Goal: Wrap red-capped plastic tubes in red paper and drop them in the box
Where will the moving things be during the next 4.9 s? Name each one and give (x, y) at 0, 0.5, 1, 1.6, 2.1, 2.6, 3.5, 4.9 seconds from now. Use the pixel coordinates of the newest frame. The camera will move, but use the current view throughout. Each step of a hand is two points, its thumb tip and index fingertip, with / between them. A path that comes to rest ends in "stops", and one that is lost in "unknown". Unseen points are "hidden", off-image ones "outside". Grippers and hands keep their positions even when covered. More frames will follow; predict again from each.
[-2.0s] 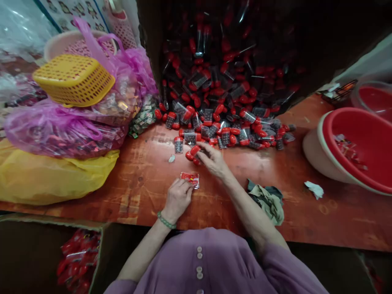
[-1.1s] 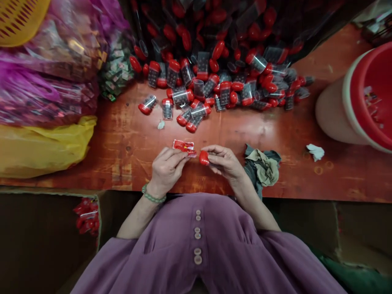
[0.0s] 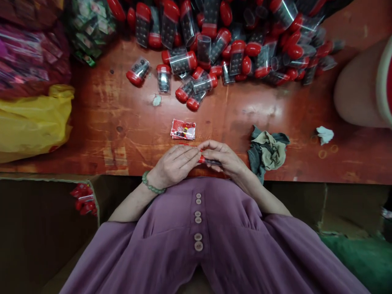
red-capped clear plastic tube: (209, 161) (199, 149) (186, 149) (185, 141) (183, 138) (183, 139) (180, 141) (184, 155)
red printed wrapper sleeve: (191, 149) (185, 144) (168, 143) (166, 132) (164, 127) (166, 129) (163, 131) (167, 146)
left hand: (196, 163)/(203, 159) (170, 154)/(156, 132) (178, 144)/(182, 145) (177, 136)/(177, 134) (176, 132)/(177, 131) (174, 136)/(176, 138) (175, 134)/(176, 135) (180, 145)/(185, 141)
right hand: (202, 153)/(198, 150) (198, 147)/(197, 141) (184, 156)/(183, 143) (184, 149)/(180, 140) (182, 147)/(178, 135) (183, 146)/(177, 130) (180, 148)/(175, 133) (185, 164)/(182, 148)

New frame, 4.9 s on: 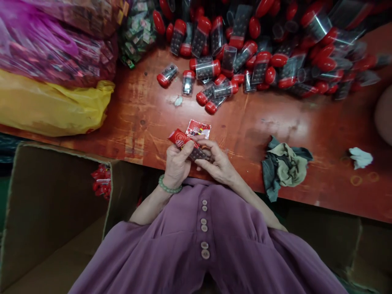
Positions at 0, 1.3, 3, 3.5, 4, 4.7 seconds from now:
red-capped clear plastic tube: (196, 152) (191, 145) (63, 191) hidden hidden hidden
red printed wrapper sleeve: (181, 140) (185, 138) (63, 186) hidden hidden hidden
left hand: (193, 140)/(199, 139) (189, 142)/(204, 141) (83, 186)/(82, 188) (132, 158)/(119, 144) unknown
right hand: (195, 161)/(195, 145) (191, 160)/(197, 154) (193, 144)/(195, 135) (199, 135)/(195, 134) (258, 144)/(267, 131) (270, 136)/(274, 140)

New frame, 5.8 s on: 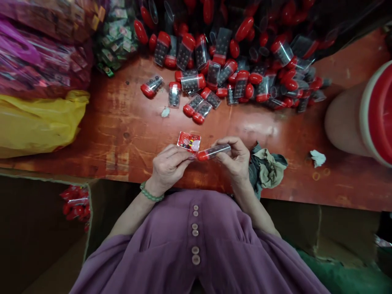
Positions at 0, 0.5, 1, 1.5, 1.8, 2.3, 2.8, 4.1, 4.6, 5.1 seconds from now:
red-capped clear plastic tube: (213, 152) (218, 152) (202, 159) (203, 164) (206, 166) (203, 163) (198, 160) (185, 154) (185, 153) (187, 147)
red printed wrapper sleeve: (189, 156) (191, 156) (188, 163) (187, 166) (190, 167) (182, 161) (180, 153) (167, 144) (166, 141) (169, 138)
left hand: (193, 157)/(195, 157) (189, 159)/(191, 158) (190, 162)/(191, 160) (194, 168)/(196, 167) (198, 170)/(198, 162) (195, 166)/(194, 163) (190, 160)/(189, 165) (180, 150)/(181, 150) (179, 149)/(179, 147) (185, 146)/(184, 152)
right hand: (216, 152)/(220, 143) (216, 153)/(222, 149) (197, 165)/(202, 159) (198, 168)/(195, 164) (202, 171)/(194, 164) (198, 165)/(193, 155) (196, 163)/(192, 151) (187, 164)/(182, 143) (187, 163)/(181, 141) (188, 156)/(183, 136)

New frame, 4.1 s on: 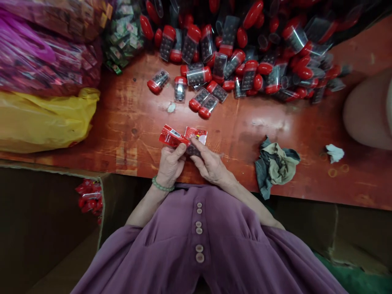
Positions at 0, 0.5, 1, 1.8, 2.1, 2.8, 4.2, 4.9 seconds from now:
red-capped clear plastic tube: (192, 148) (192, 147) (194, 141) (191, 140) (189, 139) (193, 136) (193, 143) (193, 139)
red printed wrapper sleeve: (174, 138) (173, 135) (175, 132) (173, 129) (172, 127) (176, 126) (176, 134) (179, 131)
left hand: (187, 143)/(187, 144) (186, 142)/(186, 141) (192, 139)/(191, 145) (187, 137)/(189, 145) (184, 134)/(183, 135) (188, 134)/(188, 140) (187, 134)/(191, 133) (189, 133)/(199, 133)
right hand: (193, 158)/(188, 137) (193, 156)/(188, 134) (195, 150)/(189, 130) (193, 146)/(187, 126) (191, 148)/(185, 128) (195, 143)/(189, 124) (190, 151)/(189, 139) (192, 147)/(192, 145)

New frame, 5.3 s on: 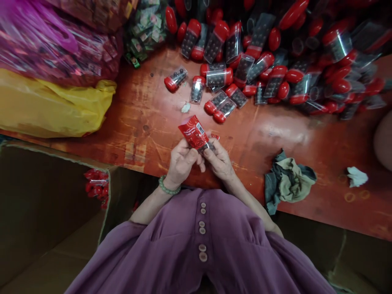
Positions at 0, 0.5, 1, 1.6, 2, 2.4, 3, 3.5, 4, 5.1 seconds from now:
red-capped clear plastic tube: (203, 142) (200, 143) (200, 142) (201, 142) (202, 142) (199, 144) (192, 151) (195, 148) (203, 146) (199, 146)
red printed wrapper sleeve: (194, 132) (189, 134) (190, 134) (188, 132) (191, 132) (188, 131) (185, 135) (189, 129) (195, 129) (196, 134)
left hand: (199, 148)/(208, 141) (200, 143)/(206, 136) (199, 138)/(205, 136) (195, 135)/(200, 132) (198, 139)/(201, 138) (194, 141)/(198, 141) (190, 141)/(192, 142) (194, 136)/(198, 140) (203, 138)/(205, 140) (212, 146)/(211, 144)
right hand: (204, 151)/(201, 149) (199, 151)/(198, 149) (199, 149)/(198, 149) (197, 149)/(198, 149) (200, 150)/(198, 146) (199, 153)/(197, 148) (192, 163)/(191, 151) (192, 161)/(201, 137) (198, 159)/(206, 140) (199, 153)/(208, 139)

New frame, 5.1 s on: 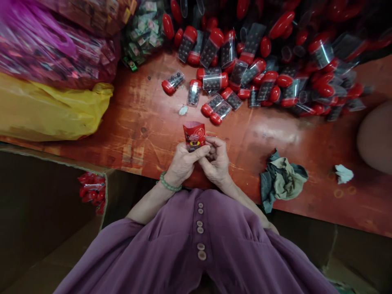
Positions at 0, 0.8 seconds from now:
red printed wrapper sleeve: (194, 136) (190, 145)
left hand: (210, 147)/(209, 146) (192, 143)/(197, 139)

